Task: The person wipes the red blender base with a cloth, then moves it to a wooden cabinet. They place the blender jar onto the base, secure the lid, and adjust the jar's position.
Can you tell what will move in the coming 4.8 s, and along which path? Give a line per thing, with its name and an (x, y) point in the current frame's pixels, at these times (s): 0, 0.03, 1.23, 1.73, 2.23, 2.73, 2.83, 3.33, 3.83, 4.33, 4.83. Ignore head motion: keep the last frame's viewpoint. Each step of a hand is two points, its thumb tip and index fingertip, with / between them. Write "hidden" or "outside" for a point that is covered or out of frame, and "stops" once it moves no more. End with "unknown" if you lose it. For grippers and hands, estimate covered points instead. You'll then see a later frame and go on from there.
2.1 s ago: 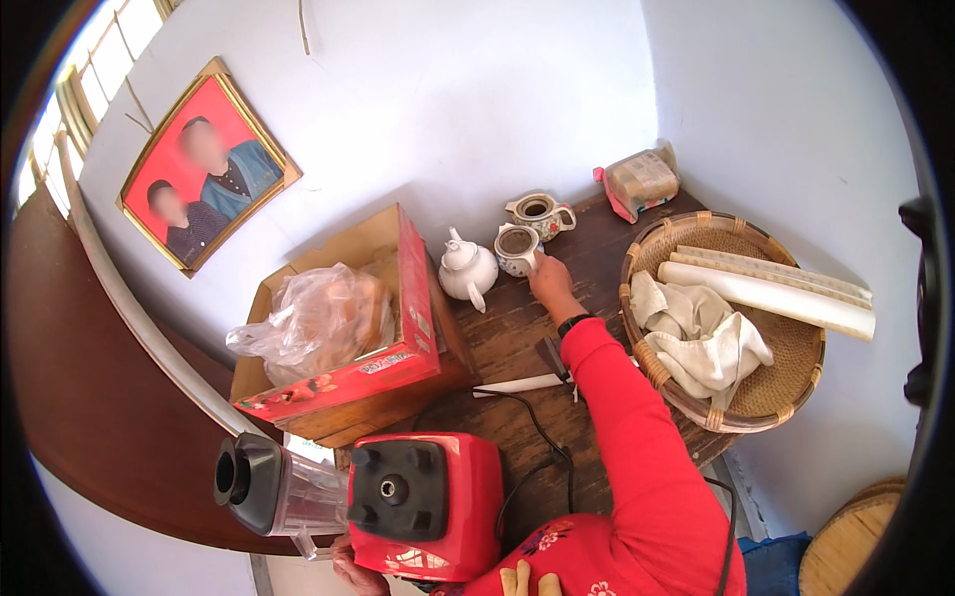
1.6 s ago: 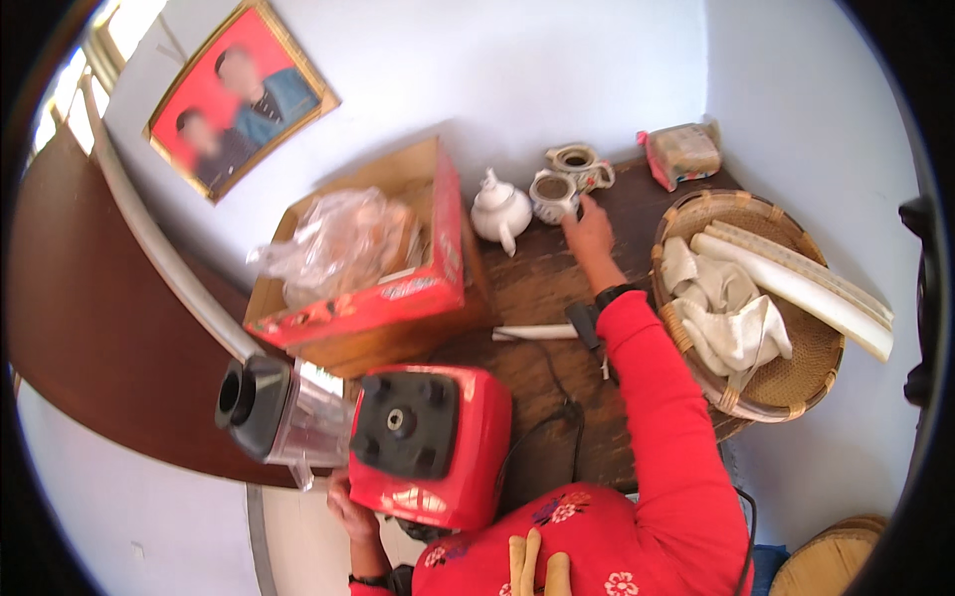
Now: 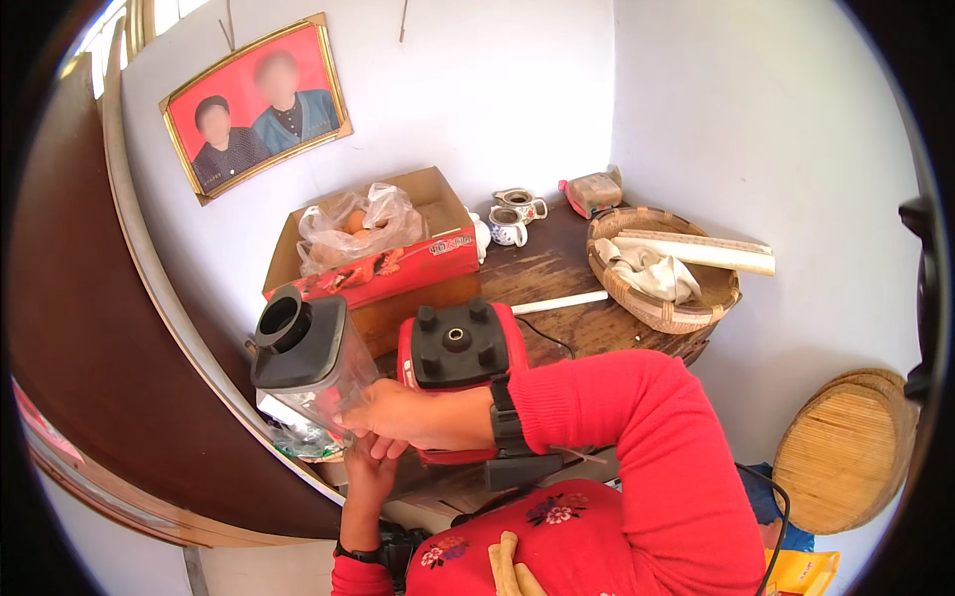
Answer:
clear blender jar with black lid: (321, 370) (316, 370) (616, 116) (648, 145) (564, 178) (519, 218) (513, 221) (501, 227) stops
left hand: (389, 444)/(386, 429) (389, 445)/(384, 429) (393, 442)/(386, 424) (394, 455)/(387, 446) (396, 457)/(391, 450) (396, 454)/(392, 446) (397, 453)/(393, 445) (398, 449)/(394, 444) (388, 450)/(386, 445) (387, 450)/(385, 449) (382, 454)/(378, 449)
right hand: (334, 417)/(362, 429) (332, 419)/(358, 429) (653, 117)/(643, 141) (669, 149)/(663, 167) (600, 172)/(592, 188) (541, 213)/(543, 227) (536, 216)/(538, 230) (522, 225)/(524, 237) (527, 230)/(532, 239) (728, 311)/(737, 319) (719, 298)/(710, 312)

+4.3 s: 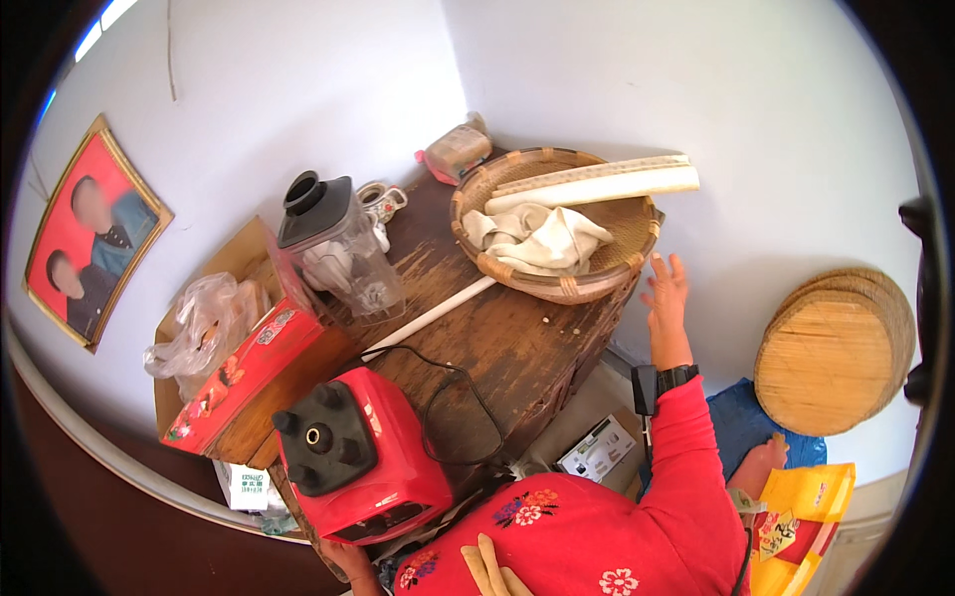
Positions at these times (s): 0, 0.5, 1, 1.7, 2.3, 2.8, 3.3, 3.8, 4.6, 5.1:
woven basket with cloth and rolls: (555, 223) (556, 225) (574, 226) (646, 294) (715, 414) (709, 425) (713, 426) (711, 423) (723, 417) (723, 417)
left hand: (339, 523)/(338, 519) (337, 527)/(334, 520) (331, 524)/(321, 510) (329, 512)/(322, 504) (327, 526)/(322, 512) (286, 565)/(283, 539) (356, 564)/(331, 537) (354, 562)/(348, 538) (303, 545)/(303, 518) (301, 536)/(300, 511)
right hand: (651, 252)/(666, 251) (635, 236)/(630, 250) (622, 257)/(628, 257) (687, 374)/(689, 362) (715, 491)/(717, 484) (713, 492)/(714, 486) (727, 492)/(729, 487) (732, 484)/(732, 481) (738, 494)/(764, 486) (653, 432)/(656, 413)

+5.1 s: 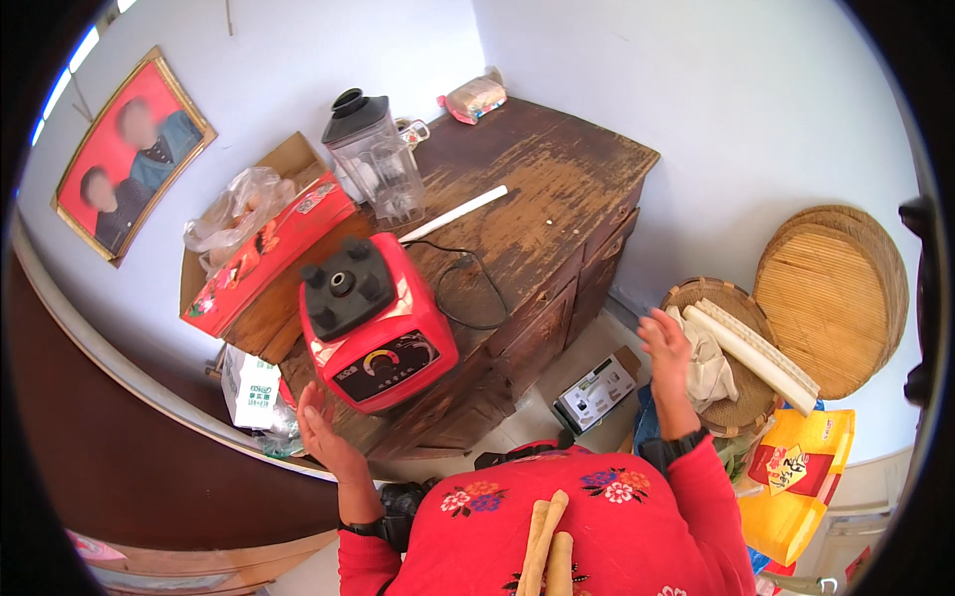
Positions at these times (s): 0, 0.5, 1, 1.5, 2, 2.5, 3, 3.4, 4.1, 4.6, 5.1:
red blender base: (373, 322) (376, 322) (376, 322) (420, 282) (531, 155) (497, 117) (475, 127) (470, 128) (470, 114) stops
left hand: (304, 408)/(307, 386) (320, 364)/(341, 350) (311, 370)/(339, 350) (344, 358)/(368, 336) (449, 187)/(470, 184) (445, 134)/(456, 135) (436, 143)/(440, 150) (431, 144)/(431, 149) (476, 147)/(440, 150) (471, 144)/(440, 148) (394, 231)/(389, 221)
right hand: (649, 324)/(652, 312) (475, 278)/(481, 271) (431, 292)/(423, 284) (496, 254)/(475, 246) (597, 143)/(574, 146) (539, 96)/(528, 106) (510, 108)/(500, 116) (504, 108)/(495, 115) (519, 116)/(516, 124) (508, 124)/(514, 124) (554, 157)/(554, 156)

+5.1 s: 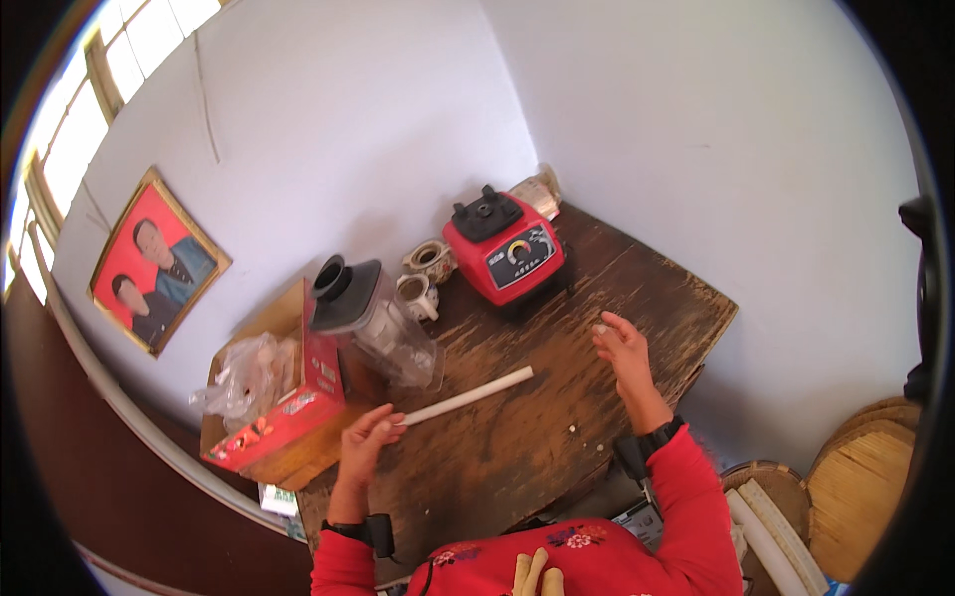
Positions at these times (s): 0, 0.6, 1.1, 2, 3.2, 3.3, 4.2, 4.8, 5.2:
clear blender jar with black lid: (375, 325) (375, 325) (383, 324) (361, 260) (448, 145) (450, 146) (441, 137) (448, 144) (448, 143)
left hand: (392, 426)/(392, 405) (347, 545)/(336, 534) (355, 558)/(344, 547) unknown
right hand: (598, 328)/(602, 317) (517, 385)/(525, 365) (414, 344)/(434, 330) (405, 210)/(421, 229) (468, 107)/(481, 127) (468, 108)/(483, 127) (457, 95)/(472, 116) (470, 103)/(485, 120) (467, 101)/(481, 118)

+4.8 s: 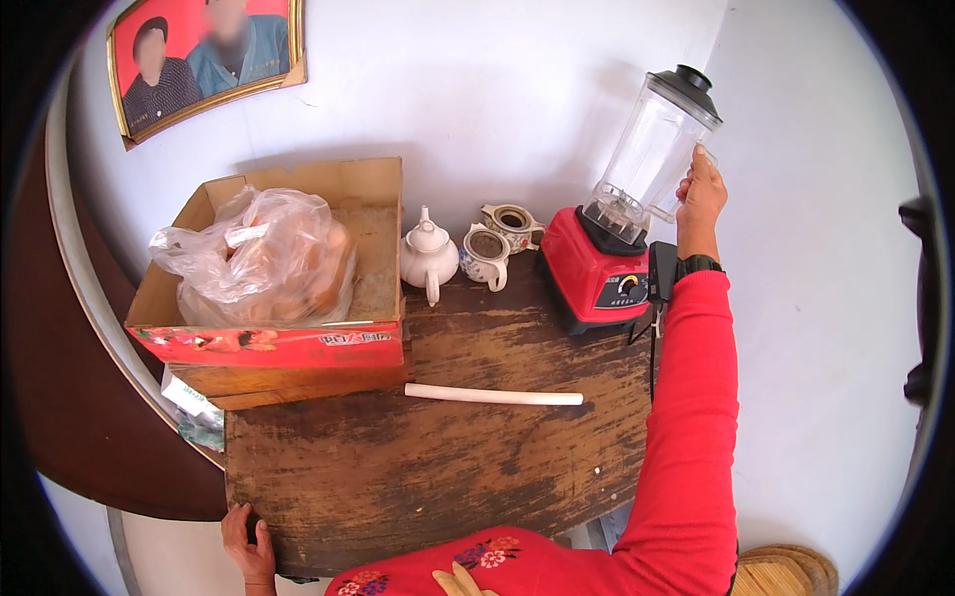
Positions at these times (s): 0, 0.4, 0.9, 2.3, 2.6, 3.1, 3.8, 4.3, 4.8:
clear blender jar with black lid: (654, 155) (657, 156) (654, 151) (662, 147) (667, 148) (656, 143) (677, 153) (643, 146) (636, 140)
left hand: (259, 523)/(246, 509) (255, 522)/(244, 509) (257, 522)/(244, 509) (248, 509)/(235, 497) (234, 500)/(223, 489) (277, 408)/(273, 381) (662, 157)/(646, 151) (645, 124)/(629, 116) (641, 124)/(625, 108)
right hand: (697, 144)/(693, 165) (699, 141)/(695, 162) (684, 133)/(682, 156) (645, 165)/(652, 172) (644, 178)/(663, 177) (629, 164)/(645, 159) (627, 196)/(657, 179) (557, 335)/(564, 317) (533, 341)/(534, 332)

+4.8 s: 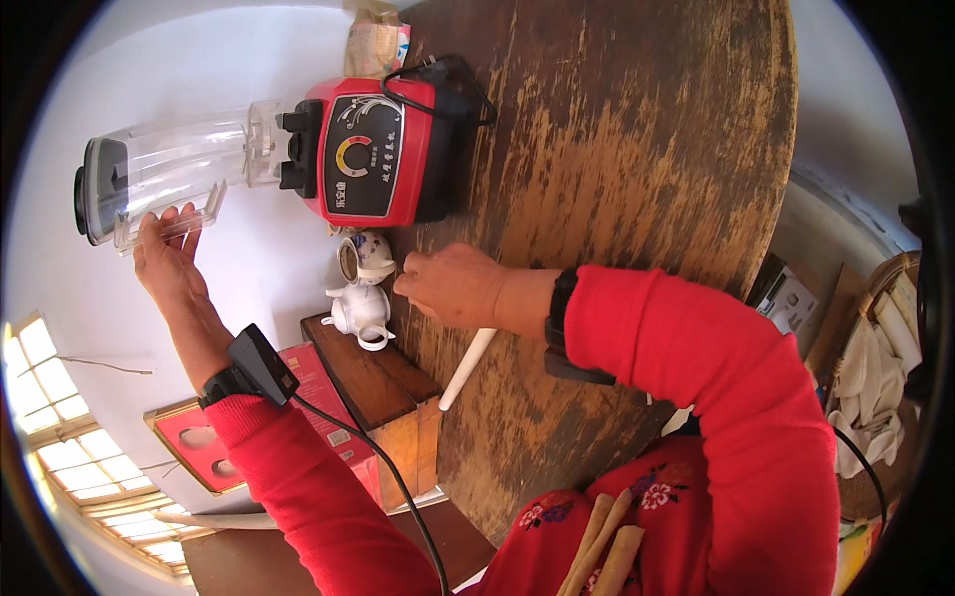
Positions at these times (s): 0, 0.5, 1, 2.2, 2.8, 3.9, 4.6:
left hand: (154, 217)/(157, 212) (160, 216)/(158, 206) (154, 214)/(158, 208) (143, 240)/(168, 238) (146, 244)/(169, 240) (136, 205)/(158, 195) (141, 189)/(162, 174)
right hand: (422, 301)/(416, 290) (426, 298)/(427, 290) (427, 291)/(426, 286) (436, 294)/(434, 289) (435, 284)/(429, 276) (427, 171)/(447, 152) (434, 175)/(456, 153)

